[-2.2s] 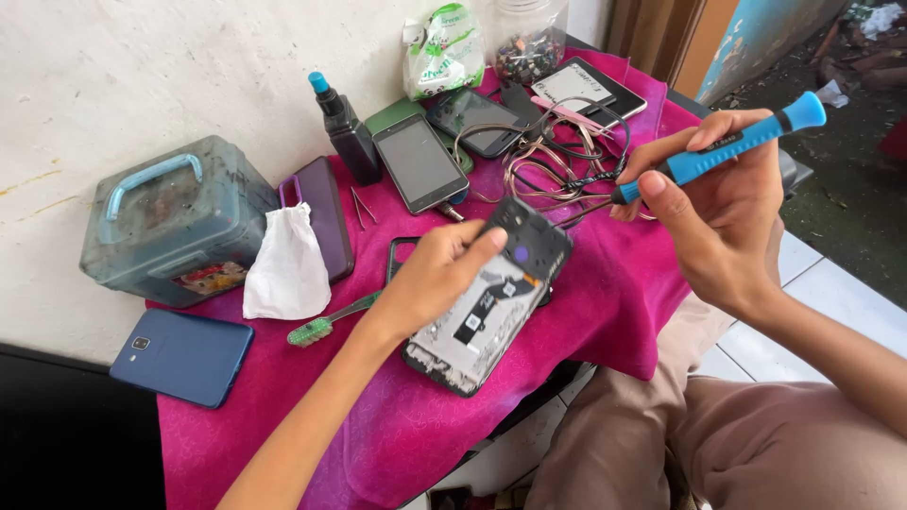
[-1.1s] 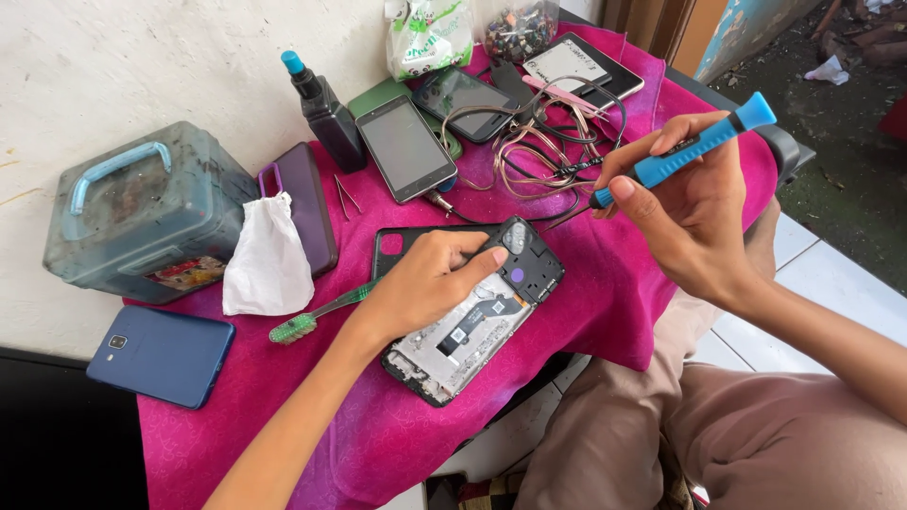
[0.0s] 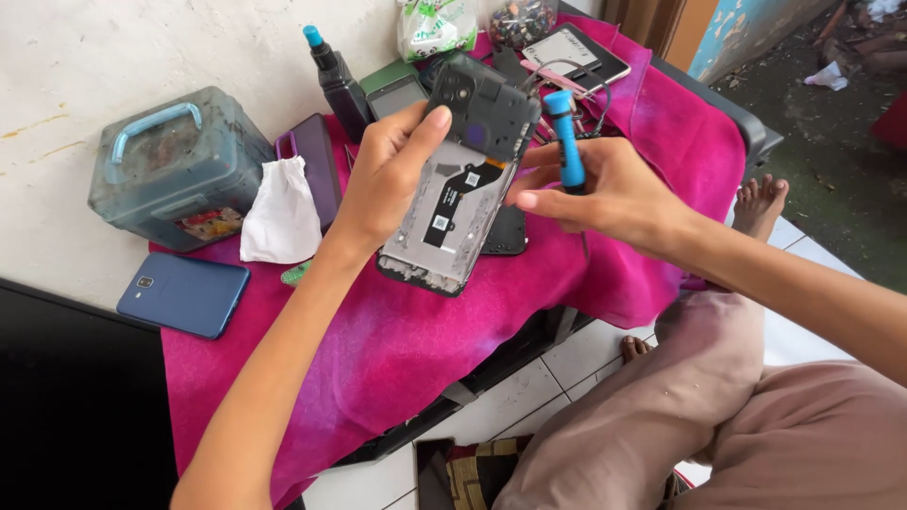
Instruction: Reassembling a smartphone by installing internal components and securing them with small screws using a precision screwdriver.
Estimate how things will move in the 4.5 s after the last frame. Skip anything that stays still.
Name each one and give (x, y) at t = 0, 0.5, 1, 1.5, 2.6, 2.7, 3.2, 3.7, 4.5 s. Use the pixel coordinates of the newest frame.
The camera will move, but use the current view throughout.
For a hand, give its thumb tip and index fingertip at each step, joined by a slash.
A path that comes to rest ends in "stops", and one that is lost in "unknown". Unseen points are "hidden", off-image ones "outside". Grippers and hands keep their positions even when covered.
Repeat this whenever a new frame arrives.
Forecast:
opened smartphone with exposed internals: (459, 174) (535, 196) (538, 182) (551, 185) (552, 197) (552, 197) (558, 190) (557, 193) (532, 221)
blue precision screwdriver: (571, 163) (628, 164) (621, 153) (631, 154) (629, 162) (629, 161) (638, 154) (634, 155) (605, 178)
left hand: (443, 110)/(453, 146) (558, 495)/(583, 469) (519, 426)/(532, 386) (554, 398)/(554, 366) (492, 412)/(492, 402) (529, 411)/(535, 398) (573, 401)/(585, 383) (588, 443)/(603, 426) (497, 450)/(515, 420)
right hand: (515, 202)/(517, 164) (569, 186)/(610, 196) (572, 172)/(596, 179) (583, 172)/(600, 177) (580, 181)/(592, 187) (582, 181)/(595, 187) (590, 171)/(596, 170) (586, 175)/(602, 179) (556, 200)/(584, 205)

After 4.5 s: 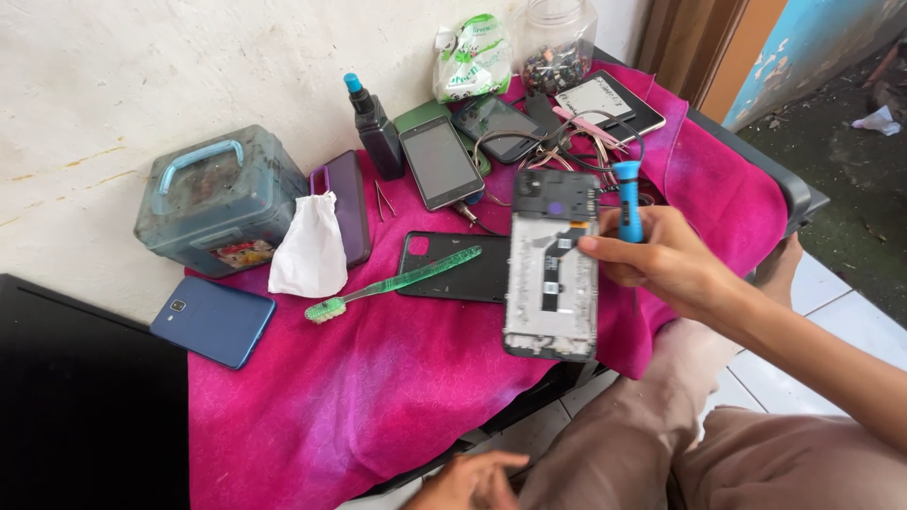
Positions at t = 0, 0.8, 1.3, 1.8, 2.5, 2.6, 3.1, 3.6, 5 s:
opened smartphone with exposed internals: (553, 265) (415, 250) (428, 277) (431, 281) (428, 278) (428, 277) (433, 299) (451, 317) (451, 327)
blue precision screwdriver: (631, 227) (544, 198) (574, 223) (544, 274) (538, 279) (536, 280) (556, 206) (513, 187) (493, 182)
left hand: (504, 495)/(525, 464) (423, 231)/(429, 216) (441, 260)/(448, 247) (438, 260)/(452, 247) (441, 258)/(443, 255) (442, 259)/(444, 255) (432, 252)/(455, 250) (446, 278)/(468, 279) (449, 282)/(461, 303)
right hand: (578, 245)/(607, 253) (542, 168)/(517, 203) (530, 250)/(541, 230) (514, 279)/(508, 270) (518, 284)/(526, 279) (514, 282)/(525, 277) (495, 215)/(492, 214) (461, 224)/(464, 223) (456, 241)/(461, 229)

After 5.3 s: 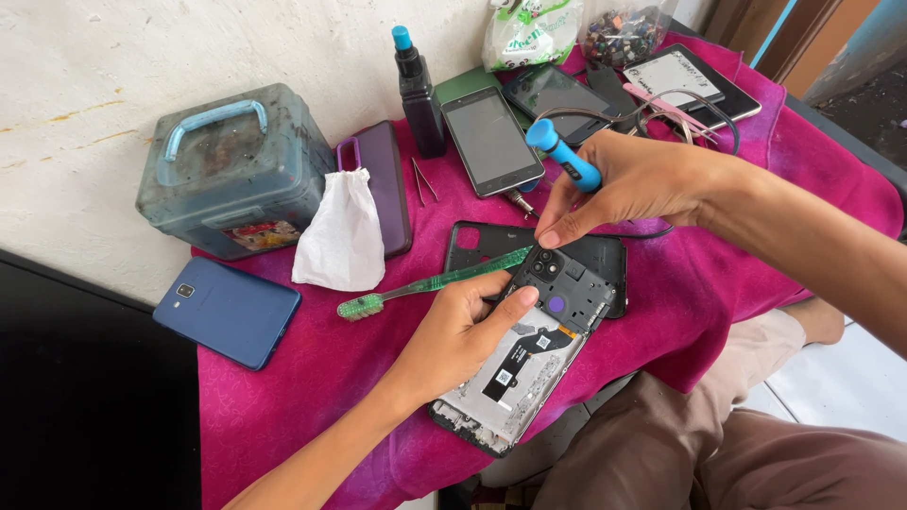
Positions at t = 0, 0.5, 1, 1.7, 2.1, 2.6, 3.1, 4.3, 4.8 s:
blue precision screwdriver: (582, 173) (593, 175) (593, 180) (780, 109) (723, 232) (697, 237) (688, 239) (634, 264) (650, 218)
left hand: (527, 296)/(527, 323) (528, 296)/(529, 323) (530, 300)/(529, 326) (532, 296)/(497, 333) (537, 299)/(510, 335) (537, 299)/(497, 333) (538, 298)/(505, 335) (536, 297)/(530, 326) (535, 297)/(492, 332)
right hand: (531, 251)/(540, 239) (529, 252)/(540, 245) (533, 253)/(539, 244) (754, 117)/(708, 119) (637, 252)/(655, 223) (615, 262)/(619, 241) (611, 267)/(611, 242) (586, 275)/(579, 262) (623, 263)/(633, 238)

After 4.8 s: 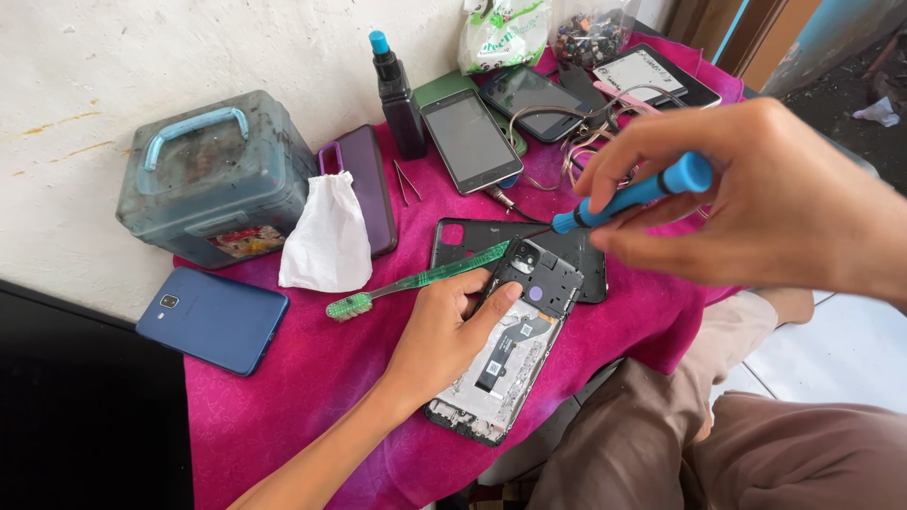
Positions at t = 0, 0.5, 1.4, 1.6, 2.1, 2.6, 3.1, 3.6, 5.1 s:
blue precision screwdriver: (618, 200) (583, 218) (586, 237) (561, 235) (598, 228) (605, 231) (596, 223) (589, 228) (595, 204)
left hand: (517, 286)/(477, 323) (520, 293)/(464, 322) (519, 292)/(464, 321) (519, 289)/(460, 318) stops
right hand: (596, 244)/(603, 220) (588, 288)/(544, 178) (595, 260)/(578, 234) (555, 231)/(673, 220) (579, 298)/(583, 181) (622, 259)/(588, 227) (607, 244)/(606, 215) (561, 242)/(661, 220) (604, 222)/(571, 218)

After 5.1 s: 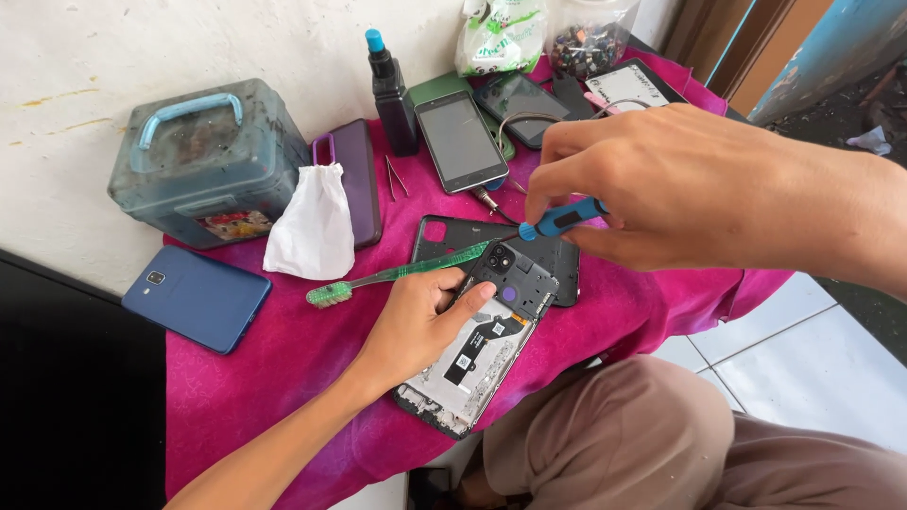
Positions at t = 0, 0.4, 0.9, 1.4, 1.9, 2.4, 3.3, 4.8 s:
opened smartphone with exposed internals: (475, 339) (478, 336) (479, 342) (483, 345) (483, 342) (484, 346) (483, 345) (465, 304)
blue precision screwdriver: (567, 217) (565, 212) (545, 224) (526, 236) (535, 245) (548, 235) (534, 245) (666, 319)
left hand: (491, 287)/(432, 311) (492, 286)/(433, 309) (496, 296)/(431, 315) (499, 298)/(436, 318) (497, 298)/(435, 321) (499, 302)/(447, 328) (495, 300)/(446, 330) (458, 265)/(458, 246)
right hand: (574, 235)/(544, 229) (562, 250)/(524, 185) (514, 249)/(566, 244) (528, 261)/(585, 230) (521, 263)/(579, 253) (539, 270)/(499, 185) (534, 265)/(587, 253) (668, 329)/(646, 311)

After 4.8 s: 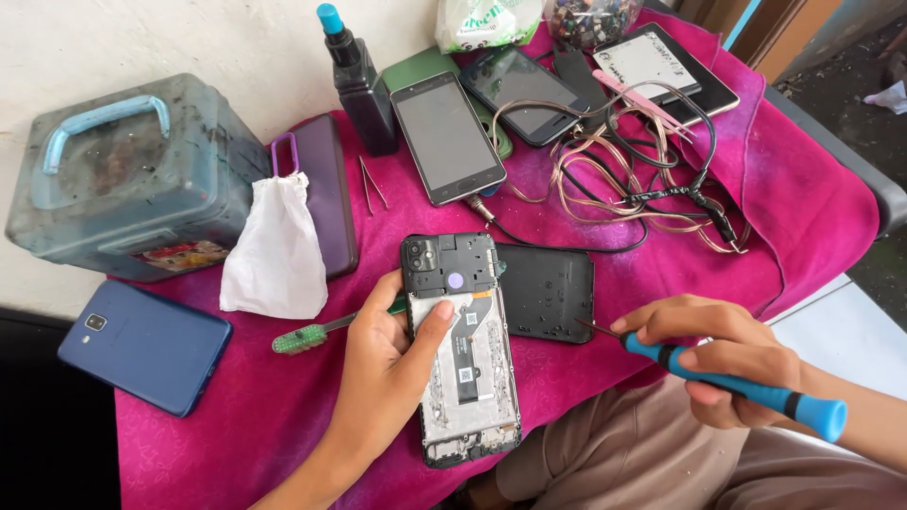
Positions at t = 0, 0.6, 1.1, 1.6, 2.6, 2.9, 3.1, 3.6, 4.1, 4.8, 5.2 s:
blue precision screwdriver: (709, 373) (687, 405) (682, 404) (756, 339) (587, 325) (586, 322) (602, 282) (561, 216) (541, 255) (531, 258) (533, 257)
left hand: (451, 304)/(451, 274) (448, 300)/(447, 274) (446, 301)/(446, 272) (446, 301)/(446, 272) (449, 298)/(449, 270) (449, 298)/(448, 271) (449, 300)/(449, 271) (466, 310)/(456, 283) (456, 307)/(449, 289) (451, 301)/(440, 294) (450, 300)/(433, 299)
right hand: (711, 386)/(683, 361) (682, 430)/(676, 396) (674, 427)/(664, 395) (732, 340)/(723, 332) (579, 323)/(572, 318) (578, 337)/(575, 320) (591, 316)/(579, 301) (523, 255)/(557, 262) (506, 290)/(528, 292) (504, 287)/(507, 282) (497, 280)/(507, 280)

